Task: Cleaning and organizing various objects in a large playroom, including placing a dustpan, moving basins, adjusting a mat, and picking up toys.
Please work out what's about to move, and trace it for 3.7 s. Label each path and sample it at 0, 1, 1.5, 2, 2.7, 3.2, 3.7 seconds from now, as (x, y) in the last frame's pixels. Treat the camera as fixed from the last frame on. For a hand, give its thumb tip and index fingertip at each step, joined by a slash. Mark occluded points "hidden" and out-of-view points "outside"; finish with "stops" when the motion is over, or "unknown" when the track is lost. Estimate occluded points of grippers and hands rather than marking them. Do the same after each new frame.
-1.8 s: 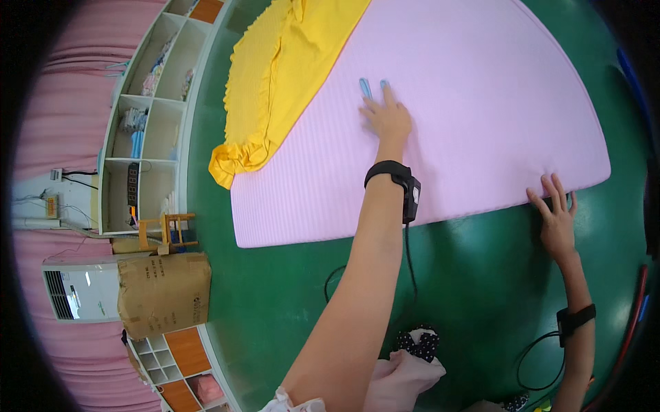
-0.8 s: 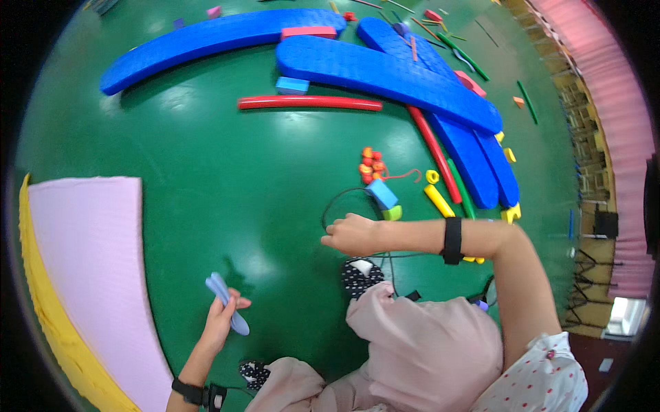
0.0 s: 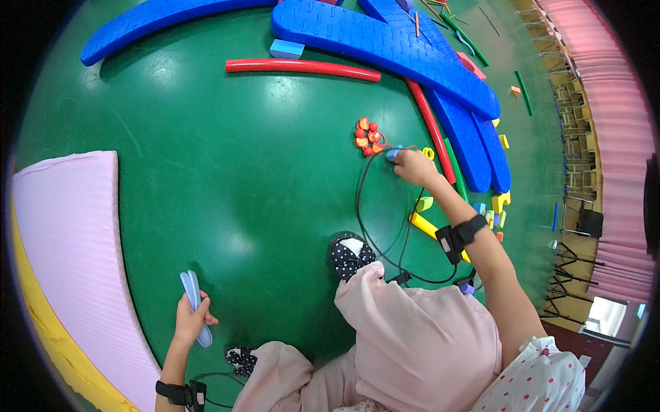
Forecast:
bunch of periwinkle spoons: (196, 307) (166, 277) (151, 175) (99, 113) outside outside outside
left hand: (211, 303)/(208, 299) (159, 278)/(156, 281) (144, 192)/(134, 190) (88, 125)/(85, 124) outside outside (264, 1)/(263, 2)
right hand: (406, 180)/(407, 170) (433, 120)/(432, 103) (346, 39)/(348, 23) (346, 39)/(348, 22) (347, 52)/(345, 38) (347, 49)/(346, 32) (344, 31)/(350, 19)

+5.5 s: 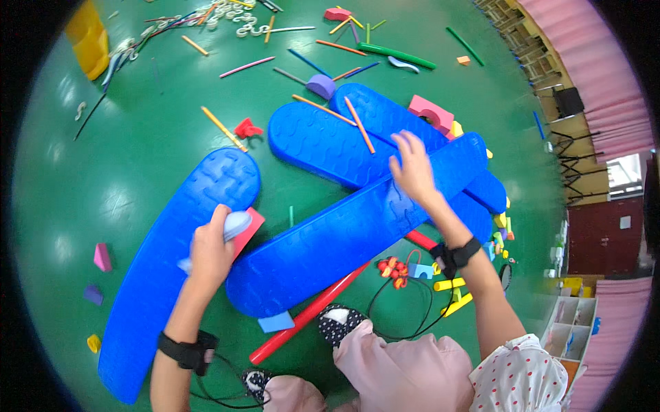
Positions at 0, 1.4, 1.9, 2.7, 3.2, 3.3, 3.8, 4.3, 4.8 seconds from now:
bunch of periwinkle spoons: (222, 235) (170, 201) (168, 190) (203, 123) (212, 110) (211, 112) (214, 111) (208, 105) (132, 272)
periwinkle plastic spoon: (403, 65) (403, 65) (403, 65) (403, 65) (405, 66) (416, 74) (357, 113) (348, 120) (368, 145)
left hand: (228, 230)/(230, 214) (176, 205)/(170, 194) (176, 193)/(159, 182) (207, 121)/(203, 105) (217, 111)/(217, 98) (217, 113)/(216, 99) (219, 111)/(218, 96) (215, 104)/(214, 92) (151, 272)/(148, 263)
right hand: (397, 159)/(397, 138) (422, 164)/(420, 157) (420, 164)/(423, 156) (424, 168)/(424, 149) (411, 73)/(408, 64) (403, 77)/(401, 71) (336, 118)/(336, 110) (324, 120)/(324, 111) (354, 164)/(350, 127)

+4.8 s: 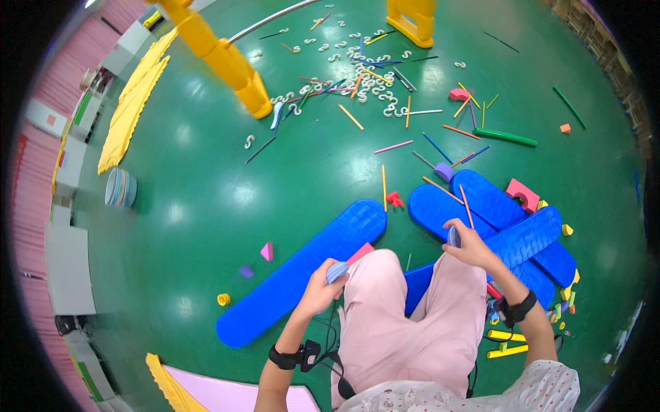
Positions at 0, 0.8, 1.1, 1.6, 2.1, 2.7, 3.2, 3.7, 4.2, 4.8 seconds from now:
bunch of periwinkle spoons: (336, 273) (305, 334) (313, 326) (332, 323) (268, 205) (273, 198) (277, 196) (265, 194) (337, 266) (316, 323)
periwinkle plastic spoon: (454, 237) (327, 333) (330, 330) hidden hidden hidden hidden hidden hidden hidden
pale mint plastic spoon: (276, 113) (276, 113) (276, 113) (276, 113) (276, 113) (276, 113) (285, 120) (335, 168) (388, 289) (340, 361)
left hand: (348, 275)/(345, 271) (306, 325)/(304, 315) (309, 316)/(312, 305) (342, 323)/(341, 301) (273, 206)/(265, 199) (284, 194)/(273, 186) (287, 191)/(275, 184) (266, 185)/(261, 186) (332, 246)/(342, 254) (328, 318)/(333, 309)
right hand: (444, 246)/(447, 226) (321, 318)/(316, 320) (320, 325)/(320, 306) (342, 299)/(341, 299) (348, 206)/(345, 190) (330, 137)/(321, 130) (283, 136)/(279, 135) (353, 176)/(344, 173) (400, 333)/(393, 316) outside

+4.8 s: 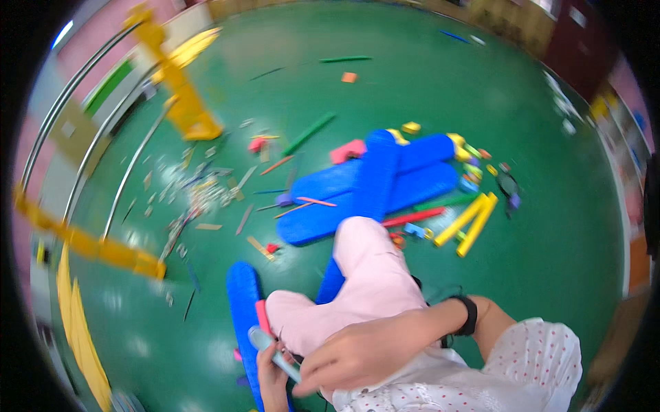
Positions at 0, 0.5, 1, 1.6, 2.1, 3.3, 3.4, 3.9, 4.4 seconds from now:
bunch of periwinkle spoons: (271, 353) (252, 344) (241, 354) outside hidden hidden hidden hidden hidden
pale mint plastic spoon: (272, 351) (249, 337) (238, 348) outside hidden hidden hidden hidden hidden
left hand: (271, 343)/(273, 336) (241, 319)/(242, 316) (230, 337)/(231, 333) outside/(255, 359) unknown
right hand: (349, 387)/(321, 391) (584, 375)/(586, 389) (521, 251)/(516, 243) unknown

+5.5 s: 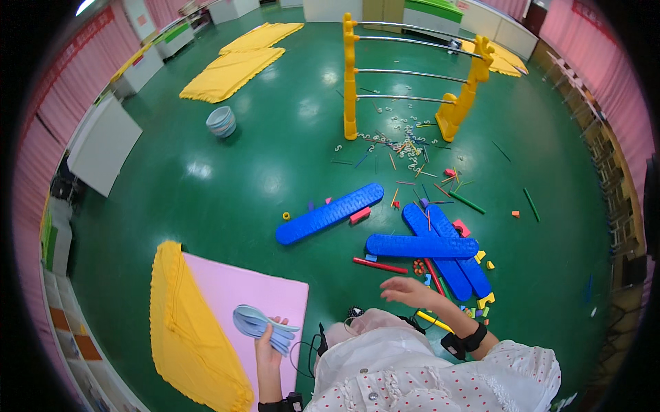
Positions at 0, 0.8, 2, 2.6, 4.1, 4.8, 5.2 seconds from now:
bunch of periwinkle spoons: (262, 329) (225, 165) (260, 43) (313, 19) (365, 8) (410, 5) (438, 10)
pale mint plastic spoon: (265, 319) (232, 162) (263, 43) (312, 20) (366, 9) (414, 7) (434, 10)
left hand: (277, 322)/(280, 317) (229, 165)/(231, 167) (262, 43)/(265, 44) (312, 18)/(316, 21) (362, 7)/(364, 10) (409, 5)/(411, 8) (437, 8)/(439, 12)
right hand: (386, 300)/(381, 294) (330, 173)/(331, 177) (298, 55)/(301, 59) (308, 20)/(311, 23) (361, 7)/(359, 10) (411, 5)/(410, 7) (432, 7)/(428, 8)

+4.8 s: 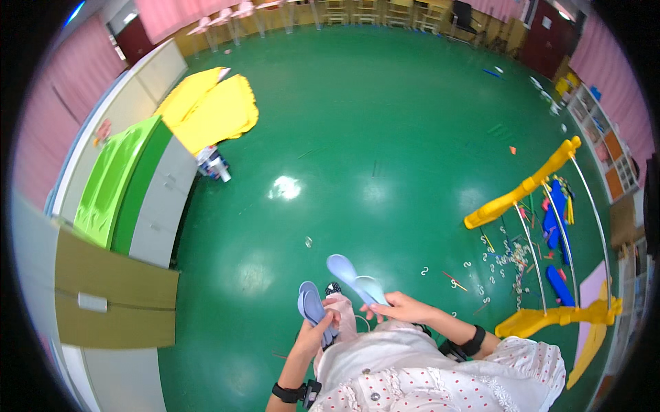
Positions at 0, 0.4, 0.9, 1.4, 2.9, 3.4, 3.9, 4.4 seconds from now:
bunch of periwinkle spoons: (315, 310) (298, 182) (262, 106) (205, 100) (230, 23) (227, 22) (232, 16) (226, 18)
pale mint plastic spoon: (374, 293) (316, 200) (282, 99) (277, 56) (248, 21) (230, 20) (234, 16) (227, 17)
left hand: (332, 314)/(332, 302) (305, 185)/(315, 183) (268, 106)/(271, 111) (208, 97)/(211, 99) (232, 21)/(234, 23) (230, 20)/(231, 22) (232, 16)/(235, 18) (228, 16)/(229, 17)
right hand: (372, 308)/(365, 312) (310, 208)/(310, 229) (278, 105)/(278, 112) (277, 57)/(275, 60) (248, 21)/(248, 22) (230, 18)/(230, 20) (233, 15)/(234, 15) (228, 16)/(227, 18)

